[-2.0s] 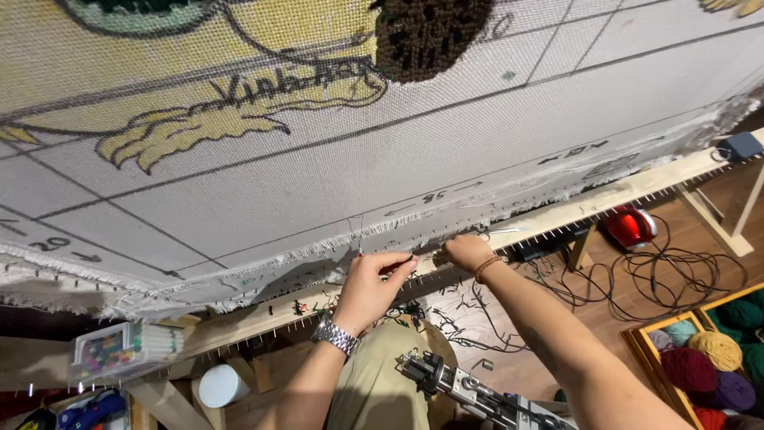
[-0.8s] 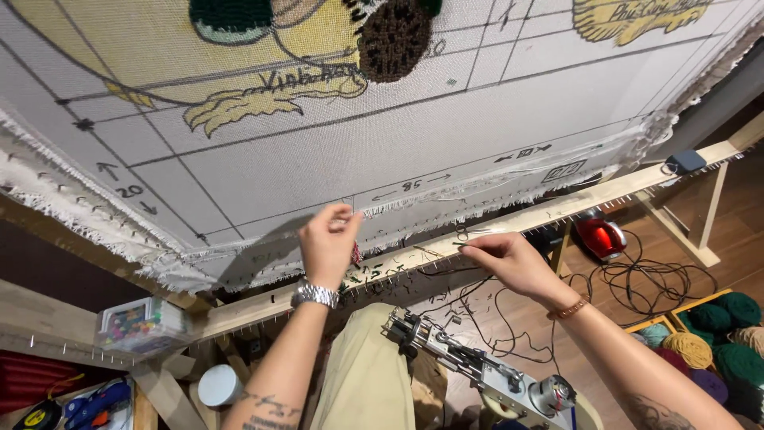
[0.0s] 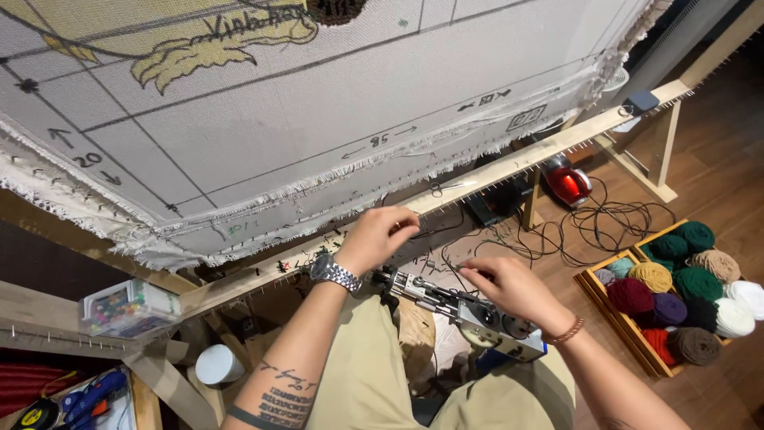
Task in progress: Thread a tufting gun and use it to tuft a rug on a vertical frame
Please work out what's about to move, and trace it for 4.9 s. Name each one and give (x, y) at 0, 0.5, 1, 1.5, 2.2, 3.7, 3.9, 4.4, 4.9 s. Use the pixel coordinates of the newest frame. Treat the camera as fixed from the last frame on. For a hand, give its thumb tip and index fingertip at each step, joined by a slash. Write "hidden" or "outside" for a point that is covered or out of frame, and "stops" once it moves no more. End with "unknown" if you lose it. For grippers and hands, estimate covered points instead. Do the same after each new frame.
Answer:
wire yarn threader with red tassel: (423, 227) (435, 267) (431, 267) (429, 270) (386, 248) (365, 277) (380, 271) (397, 266) (399, 271)
dark green yarn strand: (449, 260) (440, 270) (433, 267) (432, 271) (397, 250) (374, 271) (387, 265) (398, 259) (401, 265)
left hand: (415, 229)/(419, 227) (429, 268)/(430, 261) (424, 276)/(425, 265) (420, 270)/(421, 273) (347, 287)/(357, 279) (359, 292)/(363, 271) (376, 282)/(381, 265) (393, 278)/(398, 254) (395, 277)/(403, 268)
right hand: (463, 276)/(457, 273) (449, 277)/(446, 279) (441, 277)/(431, 260) (434, 283)/(428, 255) (410, 250)/(413, 232) (377, 278)/(376, 279) (388, 272)/(388, 269) (408, 269)/(401, 264) (407, 269)/(397, 263)

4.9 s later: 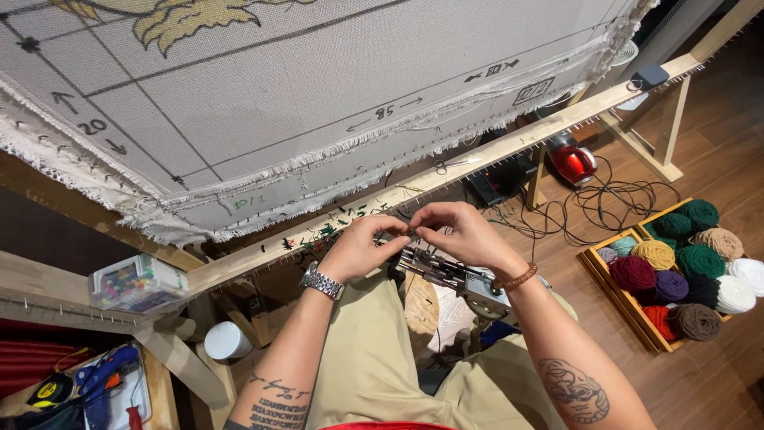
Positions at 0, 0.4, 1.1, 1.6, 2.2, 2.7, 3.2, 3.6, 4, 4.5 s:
wire yarn threader with red tassel: (408, 232) (401, 232) (380, 243) (374, 245) (301, 242) (355, 200) (351, 134) (346, 137) stops
dark green yarn strand: (408, 231) (401, 231) (388, 239) (381, 242) (377, 237) (374, 241) (413, 245) stops
left hand: (403, 240)/(411, 232) (398, 231)/(400, 228) (372, 247)/(374, 248) (362, 260)/(370, 250) (287, 247)/(289, 247) (345, 214)/(350, 206) (329, 228)/(331, 218) (348, 221)/(347, 221) (352, 223)/(354, 220) (350, 229)/(353, 232)
right hand: (415, 232)/(405, 226) (408, 235)/(400, 231) (396, 241)/(391, 240) (386, 248)/(382, 242) (389, 240)/(383, 233) (351, 182)/(345, 182) (362, 88)/(365, 82) (278, 215)/(283, 201) (283, 242)/(290, 219) (357, 218)/(361, 200)

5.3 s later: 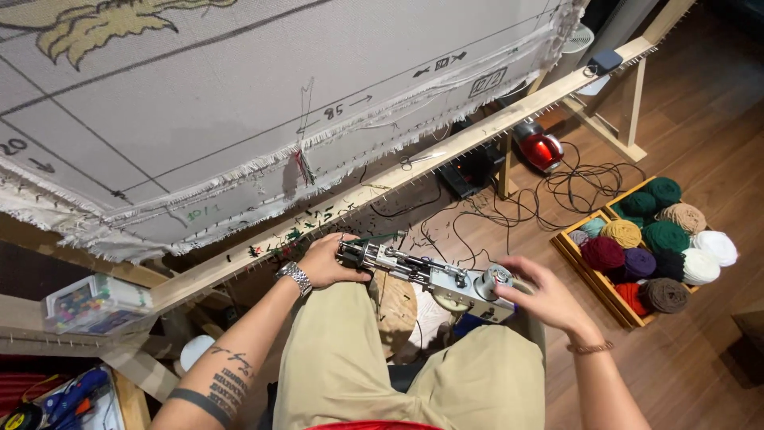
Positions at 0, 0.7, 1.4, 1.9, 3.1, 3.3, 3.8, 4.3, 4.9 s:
silver and blue tufting gun: (436, 278) (422, 270) (425, 270) (426, 270) (457, 261) (462, 209) (457, 92) outside outside
dark green yarn strand: (388, 238) (396, 233) (405, 231) (384, 227) (384, 227) (373, 188) (334, 49) outside outside
left hand: (366, 280)/(360, 243) (363, 273)/(357, 249) (361, 272)/(355, 250) (360, 271)/(355, 249) (368, 266)/(361, 251) (357, 208)/(362, 204) (321, 115)/(328, 112) (396, 53)/(341, 71) outside
right hand: (495, 295)/(497, 264) (410, 236)/(410, 237) (432, 234)/(431, 236) (439, 230)/(440, 228) (510, 309)/(512, 270) (512, 267)/(517, 222) (489, 189)/(493, 194) (525, 119)/(510, 101) (462, 17)/outside

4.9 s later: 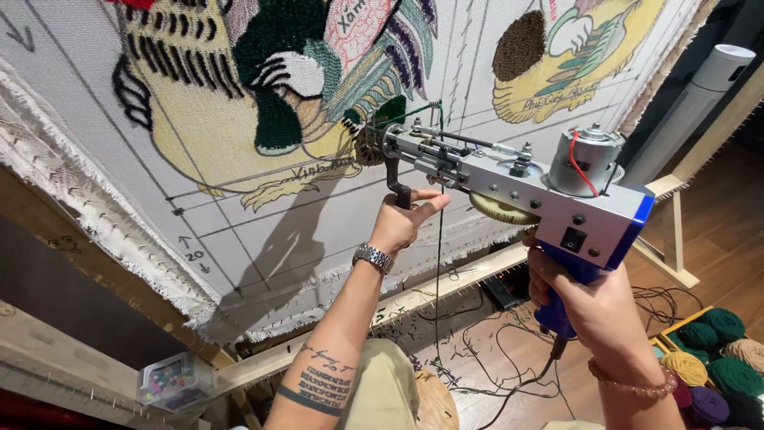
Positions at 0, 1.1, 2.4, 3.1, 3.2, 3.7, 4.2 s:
silver and blue tufting gun: (513, 189) (497, 183) (450, 172) (429, 156) (431, 155) (489, 172) (519, 189)
dark green yarn strand: (439, 125) (428, 120) (400, 106) (391, 205) (392, 206) (414, 227) (437, 238)
left hand: (446, 198)/(442, 200) (434, 193)/(432, 194) (415, 172)/(406, 171) (397, 158)/(396, 158) (397, 162)/(395, 161) (425, 184)/(434, 183) (449, 198)/(455, 194)
right hand: (534, 258)/(532, 242) (513, 244)/(515, 236) (455, 229)/(453, 236) (421, 206)/(428, 240) (422, 203)/(428, 240) (504, 235)/(499, 220) (537, 256)/(536, 237)

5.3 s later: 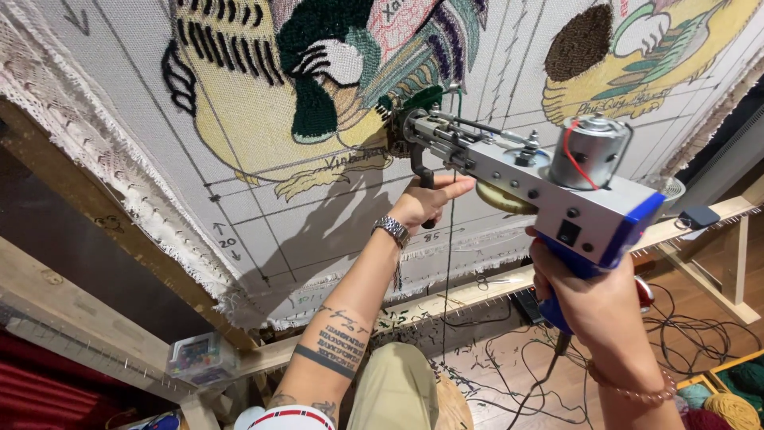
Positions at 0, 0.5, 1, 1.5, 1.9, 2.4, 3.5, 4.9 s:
silver and blue tufting gun: (525, 179) (488, 161) (493, 151) (537, 166) (611, 188) (660, 218) (646, 247) (646, 263)
dark green yarn strand: (451, 233) (436, 220) (435, 204) (448, 208) (493, 86) (543, 109) (545, 146) (540, 165)
left hand: (472, 183)/(472, 183) (449, 165)/(438, 171) (449, 153)/(438, 160) (469, 161)/(477, 165) (511, 191)/(504, 206) (412, 127)/(396, 107) (419, 130)/(403, 122) (409, 128)/(405, 122)
right hand: (532, 246)/(535, 235) (505, 212)/(514, 177) (504, 196)/(517, 161) (552, 217)/(566, 226) (629, 257)/(649, 264) (666, 292)/(677, 279) (650, 327)/(652, 304) (654, 348)/(659, 326)

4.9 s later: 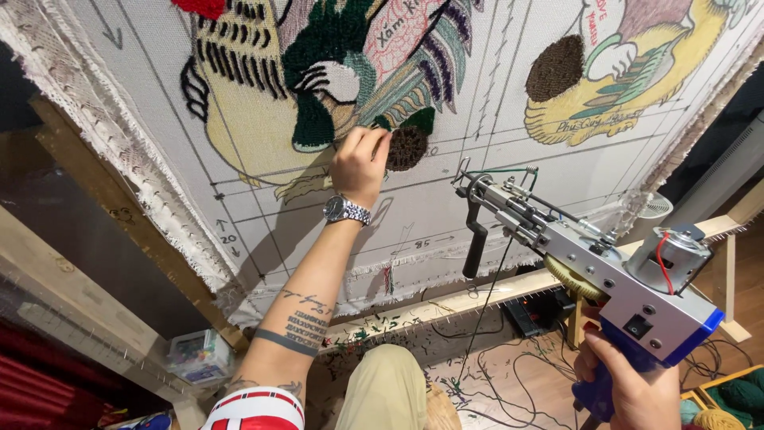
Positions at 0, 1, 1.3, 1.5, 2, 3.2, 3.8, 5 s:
silver and blue tufting gun: (587, 257) (584, 267) (576, 267) (561, 268) (548, 264) (508, 189) (490, 178) (476, 152)
dark green yarn strand: (499, 171) (491, 176) (485, 176) (465, 180) (444, 183) (424, 102) (411, 98) (400, 78)
left hand: (388, 137)/(385, 131) (383, 176)/(380, 176) (426, 251)/(411, 244) (445, 254)/(440, 233) (475, 259)/(472, 266) (446, 190)/(440, 182) (436, 179)/(429, 173) (435, 156)/(433, 162)
right hand: (592, 331)/(598, 313) (588, 344)/(592, 323) (582, 342)/(583, 325) (567, 345)/(574, 334) (559, 334)/(567, 330) (508, 255)/(517, 240) (485, 241)/(493, 235) (458, 215)/(460, 212)

